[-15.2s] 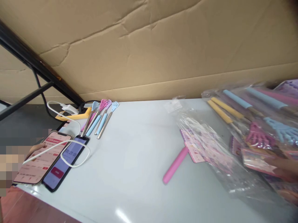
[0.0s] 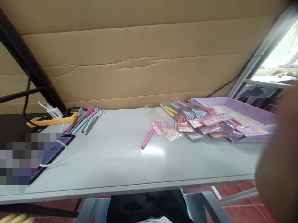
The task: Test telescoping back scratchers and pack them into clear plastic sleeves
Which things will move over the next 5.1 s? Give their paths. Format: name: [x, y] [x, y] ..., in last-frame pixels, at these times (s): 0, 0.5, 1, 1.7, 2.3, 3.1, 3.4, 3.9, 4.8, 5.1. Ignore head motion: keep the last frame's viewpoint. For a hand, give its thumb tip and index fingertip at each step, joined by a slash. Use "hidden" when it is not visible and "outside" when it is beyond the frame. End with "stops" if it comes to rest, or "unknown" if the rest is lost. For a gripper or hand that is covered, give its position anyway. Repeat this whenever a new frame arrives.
pink handle grip: [148, 139] [145, 137] [142, 134] [142, 136] [142, 136] [142, 139] stops
blue-claw telescoping back scratcher: [95, 121] [95, 121] [95, 121] [111, 116] [126, 118] [152, 117] stops
light blue handle grip: [88, 124] [88, 124] [88, 124] [88, 124] [88, 124] [88, 124] [88, 124] [88, 124] [92, 122] [111, 121]

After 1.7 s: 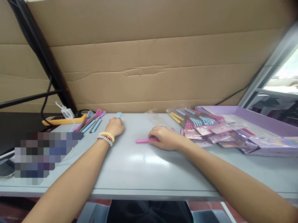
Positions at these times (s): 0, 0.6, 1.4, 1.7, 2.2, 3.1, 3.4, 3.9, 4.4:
blue-claw telescoping back scratcher: [118, 119] [132, 122] [158, 123] [158, 122] [158, 122] [157, 125] [158, 123] [162, 119] [161, 120]
light blue handle grip: [97, 125] [97, 125] [97, 125] [97, 125] [97, 125] [100, 123] [118, 123] [130, 125] [130, 126]
left hand: [121, 125]/[121, 122] [129, 125]/[126, 128] [151, 140]/[146, 128] [150, 149]/[148, 129] [148, 128]/[147, 129] [112, 124]/[106, 121] [120, 123]/[120, 123] [133, 124]/[136, 123] [135, 125]/[137, 124]
right hand: [152, 142]/[151, 140] [151, 142]/[150, 140] [151, 134]/[150, 123] [152, 132]/[152, 121] [150, 127]/[155, 122] [150, 130]/[155, 125] [154, 125]/[155, 123] [158, 122]/[160, 120] [157, 122]/[159, 121]

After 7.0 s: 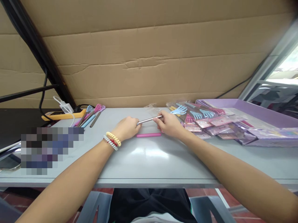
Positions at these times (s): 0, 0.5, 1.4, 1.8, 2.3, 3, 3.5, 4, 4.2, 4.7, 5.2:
blue-claw telescoping back scratcher: [161, 116] [160, 117] [151, 112] [149, 119] [151, 120] [150, 122] [148, 123] [148, 124] [148, 124] [146, 124] [143, 124]
light blue handle grip: hidden hidden [121, 116] [121, 116] [132, 119] [135, 121] [135, 123] [125, 124] [125, 124] [123, 124] [122, 121]
left hand: [140, 124]/[136, 130] [140, 123]/[135, 127] [122, 116]/[119, 120] [121, 115]/[120, 118] [127, 121]/[125, 121] [131, 122]/[129, 123] [142, 123]/[138, 124] [148, 126]/[146, 127] [149, 126]/[146, 127] [145, 126]/[143, 128] [143, 126]/[143, 128]
right hand: [154, 119]/[158, 120] [153, 119]/[157, 121] [173, 103]/[176, 103] [161, 121]/[161, 124] [155, 121]/[155, 124] [153, 122]/[153, 125] [153, 123]/[152, 125] [153, 126]/[151, 126] [153, 127]/[151, 126] [154, 127]/[149, 126] [152, 127]/[148, 125]

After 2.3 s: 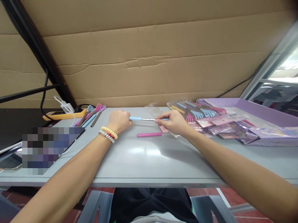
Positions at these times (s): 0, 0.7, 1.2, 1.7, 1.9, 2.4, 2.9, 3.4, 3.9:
blue-claw telescoping back scratcher: [152, 120] [150, 121] [149, 122] [148, 124] [148, 124] [146, 124] [144, 123] [141, 122] [134, 118]
light blue handle grip: [132, 118] [136, 121] [136, 122] [126, 123] [125, 124] [123, 124] [122, 120] [120, 121] [113, 123]
left hand: [127, 120]/[126, 121] [131, 122]/[130, 122] [143, 123]/[139, 124] [149, 125]/[146, 126] [150, 126]/[147, 126] [145, 126]/[144, 128] [144, 125]/[144, 128] [141, 123]/[143, 126] [135, 118]/[137, 122]
right hand: [156, 121]/[156, 124] [153, 122]/[153, 124] [153, 122]/[152, 124] [153, 126]/[151, 126] [154, 126]/[151, 126] [154, 127]/[150, 125] [152, 126]/[149, 125] [153, 125]/[150, 122] [165, 111]/[164, 115]

